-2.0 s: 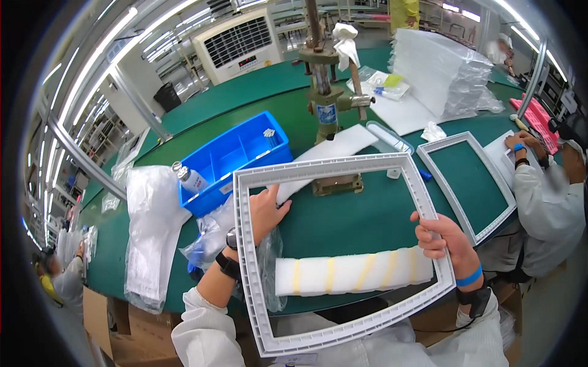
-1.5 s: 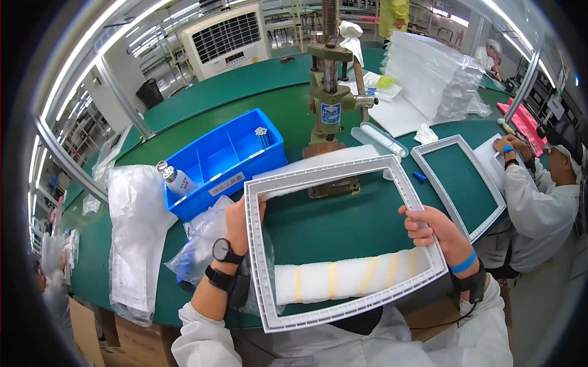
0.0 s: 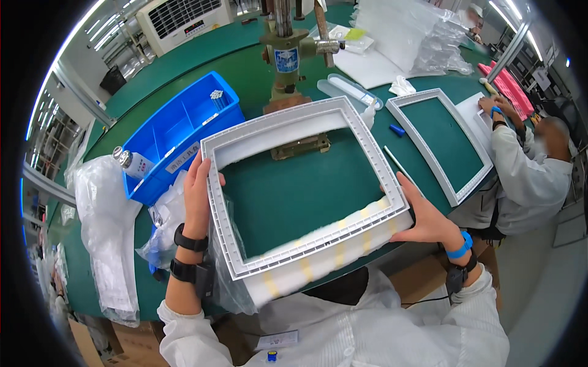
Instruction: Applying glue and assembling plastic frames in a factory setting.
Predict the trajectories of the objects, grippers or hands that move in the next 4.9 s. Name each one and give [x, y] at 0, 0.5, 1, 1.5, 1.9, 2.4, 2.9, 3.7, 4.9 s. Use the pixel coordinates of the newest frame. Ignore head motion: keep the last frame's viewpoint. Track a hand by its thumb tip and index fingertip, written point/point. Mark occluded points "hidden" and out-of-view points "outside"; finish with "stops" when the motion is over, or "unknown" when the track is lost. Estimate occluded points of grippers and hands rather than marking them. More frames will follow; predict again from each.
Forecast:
white rectangular plastic frame: [303, 185] [301, 179] [301, 175] [302, 173] [303, 174] [310, 178] [309, 173] [312, 181] [302, 185]
foam pad with yellow tape: [326, 252] [318, 246] [318, 246] [318, 246] [318, 246] [318, 246] [318, 246] [318, 246] [324, 237]
small white glue bottle: [368, 116] [368, 116] [382, 114] [385, 116] [385, 116] [385, 116] [385, 116] [385, 116] hidden
empty clear plastic bag: [210, 257] [210, 257] [210, 257] [210, 257] [210, 257] [210, 257] [205, 232] [207, 238] [190, 313]
left hand: [207, 160]/[210, 146] [206, 160]/[208, 146] [213, 163]/[216, 148] [203, 163]/[208, 154] [216, 159]/[218, 146] [213, 148]/[220, 141] [168, 151]/[190, 156] [176, 157]/[194, 169] [274, 283]/[237, 234]
right hand: [393, 237]/[398, 171] [407, 159]/[400, 134] [375, 125]/[383, 120] [396, 159]/[403, 140] [364, 234]/[365, 218] [375, 229]/[377, 222] [379, 229]/[381, 220] [381, 229]/[383, 221] [390, 233]/[390, 222]

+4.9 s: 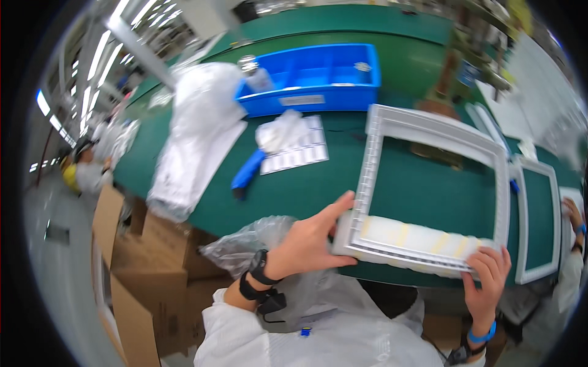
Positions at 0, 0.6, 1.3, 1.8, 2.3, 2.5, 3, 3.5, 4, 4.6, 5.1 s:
empty clear plastic bag: [253, 243] [345, 294] [242, 105] [229, 112] hidden hidden hidden hidden hidden hidden hidden
stuffed translucent plastic bag: [207, 96] [207, 96] [210, 94] [203, 101] [185, 187] [239, 277] [258, 316] [261, 293] [252, 310] [286, 283] [276, 281]
left hand: [352, 260]/[350, 198] [343, 323]/[348, 286] [225, 112]/[222, 114] [212, 112]/[207, 106] [175, 212]/[172, 195] [213, 296]/[211, 279] [271, 325]/[270, 313] [278, 280]/[275, 266] [256, 337]/[247, 317] [301, 264]/[301, 254] [271, 289]/[275, 282]
right hand: [466, 272]/[473, 263] [346, 296]/[342, 284] [235, 119]/[233, 92] [195, 97]/[195, 95] [178, 285]/[177, 276] outside/[224, 362] outside [250, 333]/[253, 334] [241, 292]/[239, 297] [270, 326]/[270, 326] [275, 255]/[279, 263]

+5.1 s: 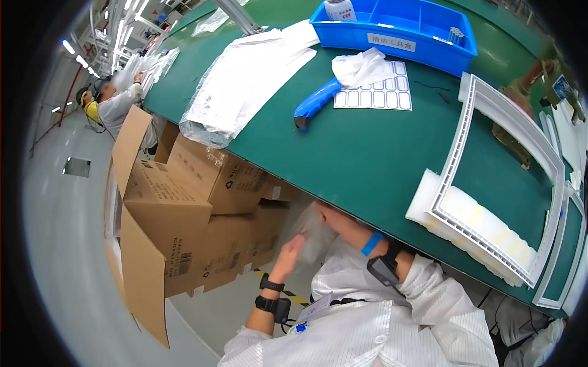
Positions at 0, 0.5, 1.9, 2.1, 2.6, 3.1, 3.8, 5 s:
stuffed translucent plastic bag: [311, 231] [309, 219] hidden hidden hidden hidden hidden hidden
thin metal rod tool: hidden hidden [550, 269] [550, 269] [539, 263] [548, 252] [586, 210] [580, 214]
left hand: [301, 239]/[306, 232] [290, 227]/[291, 227] [391, 223]/[402, 182] [446, 252]/[483, 224] [454, 247]/[485, 223] [419, 149]/[424, 145] [411, 113]/[424, 113] [354, 59]/[353, 55]
right hand: [317, 203]/[319, 213] [325, 207]/[326, 206] [390, 287]/[382, 278] [448, 317]/[446, 309] [533, 264]/[540, 259] [537, 274]/[538, 273] unknown

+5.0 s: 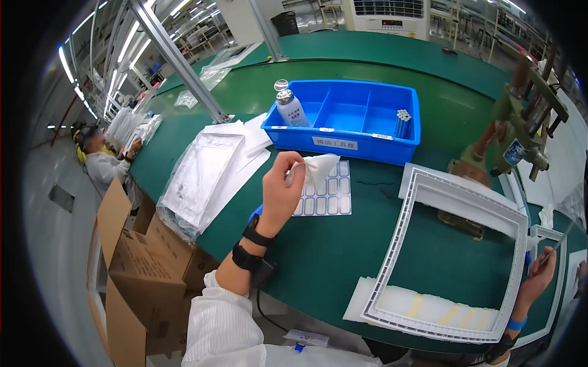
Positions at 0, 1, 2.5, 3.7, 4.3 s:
thin metal rod tool: [553, 250] [557, 242] [550, 238] stops
crumpled white cloth: [317, 170] [340, 128] stops
left hand: [301, 167]/[301, 162] [299, 149]/[295, 139] [371, 146]/[367, 139] [360, 229]/[366, 212] [291, 179]/[289, 169]
right hand: [554, 255]/[547, 247] [552, 255]/[543, 249] [546, 251]/[535, 251] stops

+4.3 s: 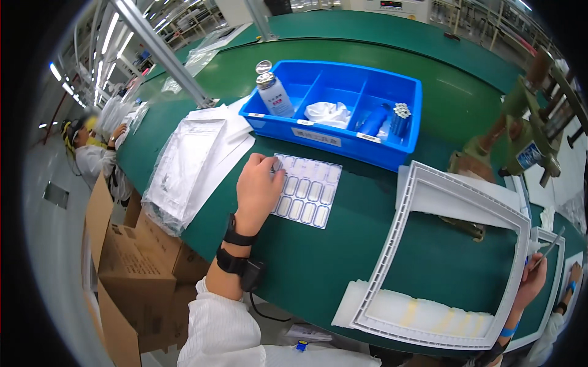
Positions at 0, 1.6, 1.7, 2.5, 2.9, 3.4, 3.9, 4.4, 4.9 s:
thin metal rod tool: [549, 248] [532, 227] stops
left hand: [277, 169]/[275, 157] [351, 196]/[365, 189] [351, 197]/[365, 190] [351, 201]/[363, 192] [350, 202]/[364, 196] [348, 203]/[361, 198] [346, 204]/[359, 199] [349, 205]/[361, 202] [350, 209]/[362, 205]
right hand: [545, 261]/[536, 254] [528, 249]/[517, 248] stops

